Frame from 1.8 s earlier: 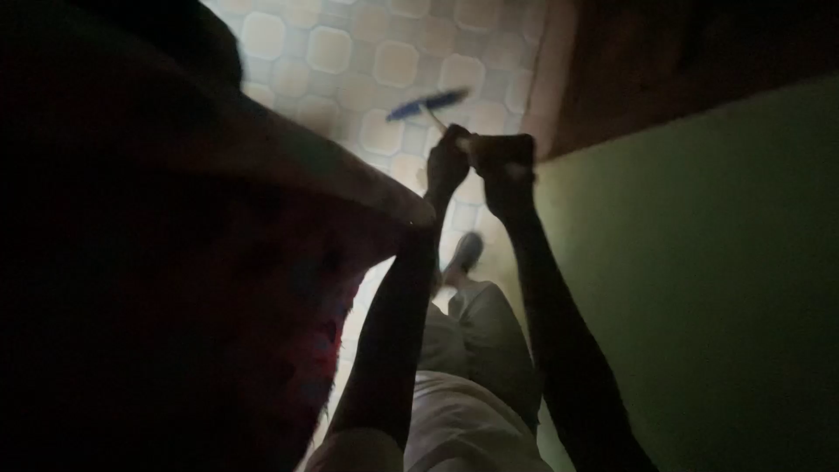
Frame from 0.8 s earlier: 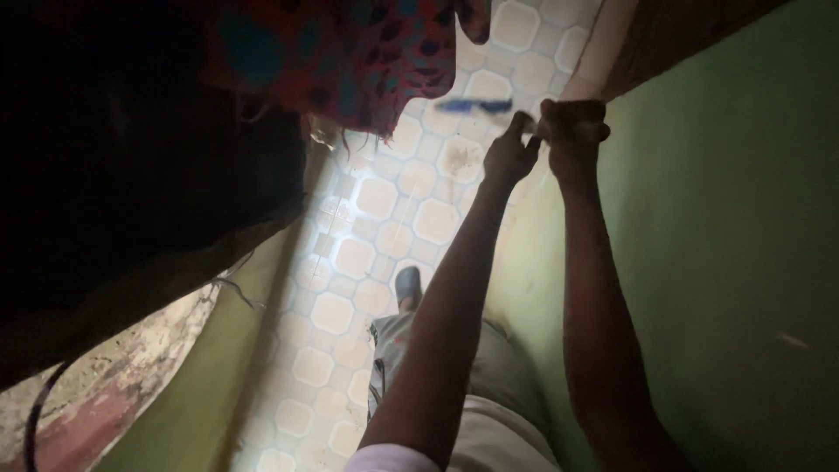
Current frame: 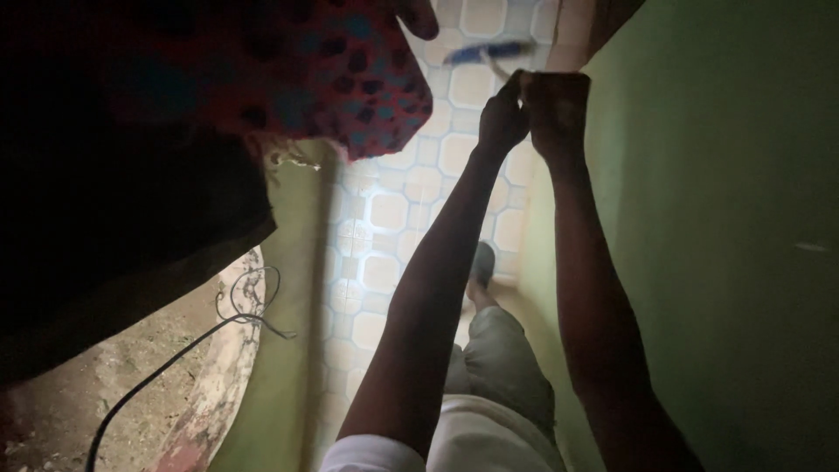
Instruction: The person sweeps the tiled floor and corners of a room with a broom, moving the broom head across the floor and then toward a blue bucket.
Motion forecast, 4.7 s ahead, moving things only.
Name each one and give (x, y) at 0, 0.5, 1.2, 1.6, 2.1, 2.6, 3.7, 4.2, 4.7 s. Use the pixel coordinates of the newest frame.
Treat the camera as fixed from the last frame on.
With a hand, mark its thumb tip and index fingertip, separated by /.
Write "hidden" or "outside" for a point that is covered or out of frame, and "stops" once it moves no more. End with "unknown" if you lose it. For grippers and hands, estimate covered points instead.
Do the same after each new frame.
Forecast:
blue broom with wooden handle: (498, 69) (505, 142) (526, 150) (458, 235) (351, 192) (358, 260) (327, 254) (376, 286) (413, 221)
left hand: (532, 98)/(523, 77) (543, 163)/(537, 159) (573, 172)/(565, 164) (517, 245)/(510, 236) (409, 207)/(400, 195) (413, 256)/(405, 246) (368, 261)/(365, 253) (410, 295)/(409, 288) (448, 244)/(447, 226)
right hand: (524, 83)/(528, 98) (549, 121)/(549, 149) (596, 140)/(602, 159) (515, 239)/(516, 261) (372, 234)/(379, 240) (339, 314)/(364, 322) (299, 336)/(327, 341) (349, 369)/(373, 372) (415, 319)/(427, 322)

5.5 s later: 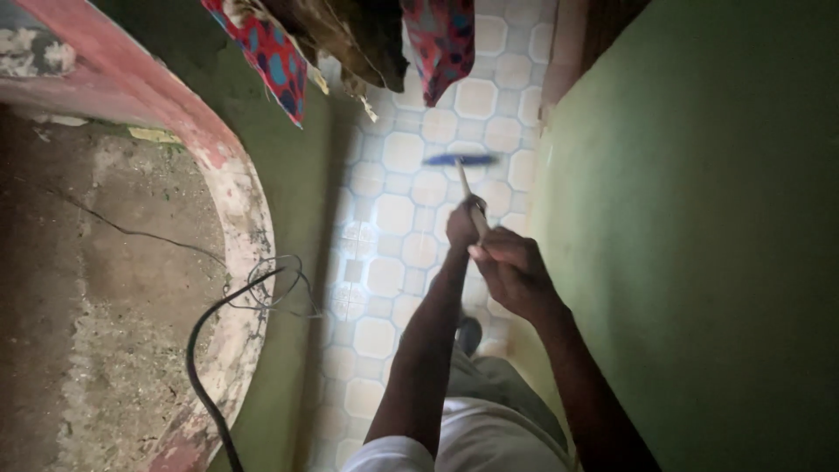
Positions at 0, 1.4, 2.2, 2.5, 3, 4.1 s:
blue broom with wooden handle: (465, 186) (409, 151) (416, 214) (407, 195) (466, 290) (513, 327)
left hand: (486, 211)/(484, 206) (413, 155)/(406, 133) (437, 240)/(432, 231) (434, 228)/(429, 198) (478, 302)/(476, 284) (522, 330)/(528, 317)
right hand: (476, 246)/(488, 248) (389, 148)/(398, 132) (409, 251)/(427, 255) (430, 227)/(437, 242) (485, 362)/(491, 374) (559, 405)/(547, 399)

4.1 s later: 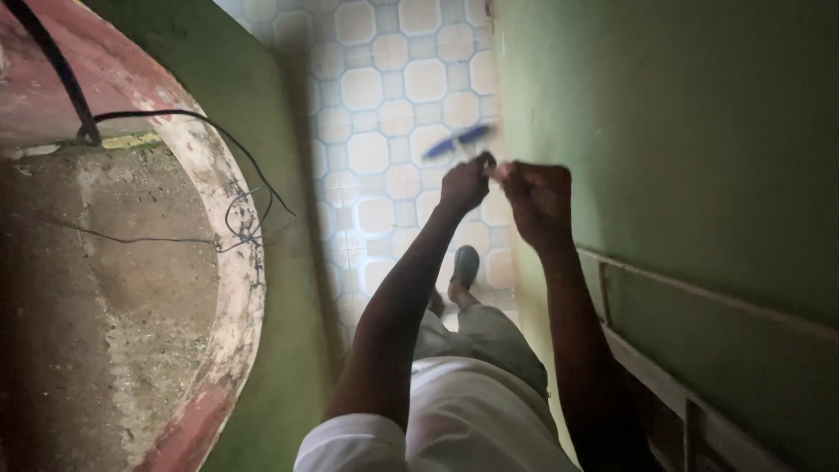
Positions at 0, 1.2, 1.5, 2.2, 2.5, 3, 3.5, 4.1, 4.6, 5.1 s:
blue broom with wooden handle: (463, 152) (476, 103) (486, 148) (427, 159) (402, 222) (349, 219) (325, 262) (381, 199) (448, 223) (458, 216)
left hand: (487, 178)/(491, 164) (508, 150)/(502, 137) (507, 194)/(505, 175) (455, 190)/(451, 182) (444, 237)/(437, 232) (389, 228)/(389, 221) (369, 264)/(364, 258) (422, 216)/(419, 206) (484, 247)/(482, 230) (494, 231)/(491, 219)
right hand: (502, 170)/(495, 180) (503, 138)/(508, 158) (509, 172)/(515, 195) (450, 187)/(452, 200) (400, 235)/(418, 250) (333, 256)/(354, 276) (318, 297)/(343, 302) (379, 272)/(391, 285) (459, 273)/(467, 285) (494, 285)/(505, 306)

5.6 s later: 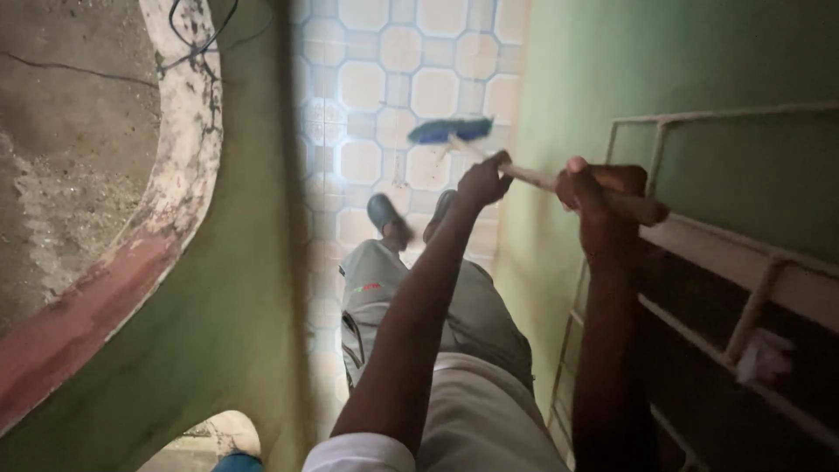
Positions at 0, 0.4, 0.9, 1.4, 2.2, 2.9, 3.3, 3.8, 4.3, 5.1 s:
blue broom with wooden handle: (477, 155) (415, 180) (302, 233) (237, 264) (332, 348) (392, 315) (380, 333) (418, 207) (391, 325) (408, 329)
left hand: (510, 174)/(507, 162) (460, 190)/(459, 182) (361, 249)/(358, 235) (298, 243)/(303, 232) (375, 327)/(373, 317) (418, 324)/(419, 305) (411, 307)/(415, 296) (420, 245)/(437, 220) (392, 335)/(401, 324) (410, 334)/(423, 322)
right hand: (576, 161)/(585, 209) (498, 275)/(500, 297) (289, 315)/(309, 326) (187, 402)/(216, 407) (308, 464)/(319, 458) (373, 386)/(386, 386) (371, 466)/(366, 457) (383, 273)/(385, 272) (346, 411)/(334, 416) (375, 427)/(375, 432)

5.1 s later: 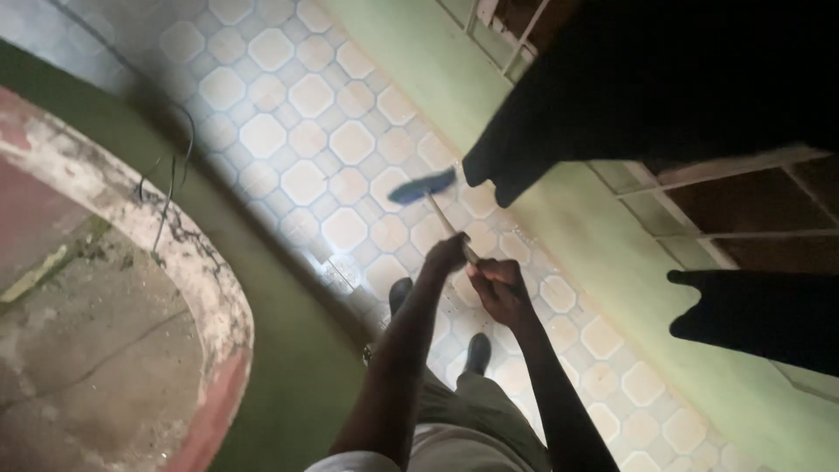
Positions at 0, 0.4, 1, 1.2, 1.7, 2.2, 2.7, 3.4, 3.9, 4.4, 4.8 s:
blue broom with wooden handle: (444, 222) (493, 274) (558, 317) (584, 359) (521, 286) (500, 377) (427, 319) (394, 377) (345, 348) outside outside
left hand: (467, 256)/(469, 240) (508, 281)/(506, 277) (576, 342)/(567, 309) (596, 363)/(595, 352) (536, 306)/(528, 288) (516, 351)/(511, 348) (443, 313)/(431, 290) (431, 358)/(427, 351) (386, 345)/(374, 328) (494, 452)/(481, 441) (482, 438)/(467, 425)
right hand: (469, 268)/(475, 275) (568, 359)/(570, 366) (621, 382)/(619, 378) (663, 399)/(665, 412) (586, 360)/(588, 370) (552, 389)/(558, 405) (476, 407)/(489, 416) (407, 450)/(431, 458) (373, 392)/(384, 383) outside outside

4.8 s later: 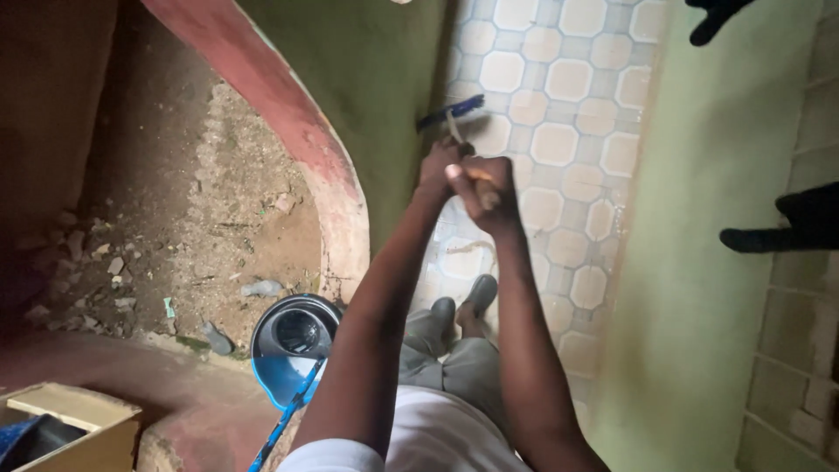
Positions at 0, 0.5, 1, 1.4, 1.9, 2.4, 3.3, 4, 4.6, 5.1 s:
blue broom with wooden handle: (455, 132) (431, 259) (429, 267) (487, 330) (518, 261) (491, 319) (500, 319) (587, 261) (637, 225) (667, 219)
left hand: (472, 171)/(472, 154) (471, 280)/(470, 269) (450, 291)/(452, 273) (511, 334)/(509, 322) (541, 279)/(537, 268) (523, 316)/(521, 304) (529, 335)/(533, 328) (598, 301)/(602, 276) (640, 250)/(644, 233) (678, 267)/(691, 235)
right hand: (455, 170)/(468, 191) (470, 283)/(478, 304) (428, 338)/(447, 350) (504, 398)/(535, 416) (547, 324)/(560, 340) (517, 344)/(522, 367) (548, 374)/(556, 403) (632, 323)/(636, 337) (716, 288)/(709, 310) (723, 255)/(725, 266)

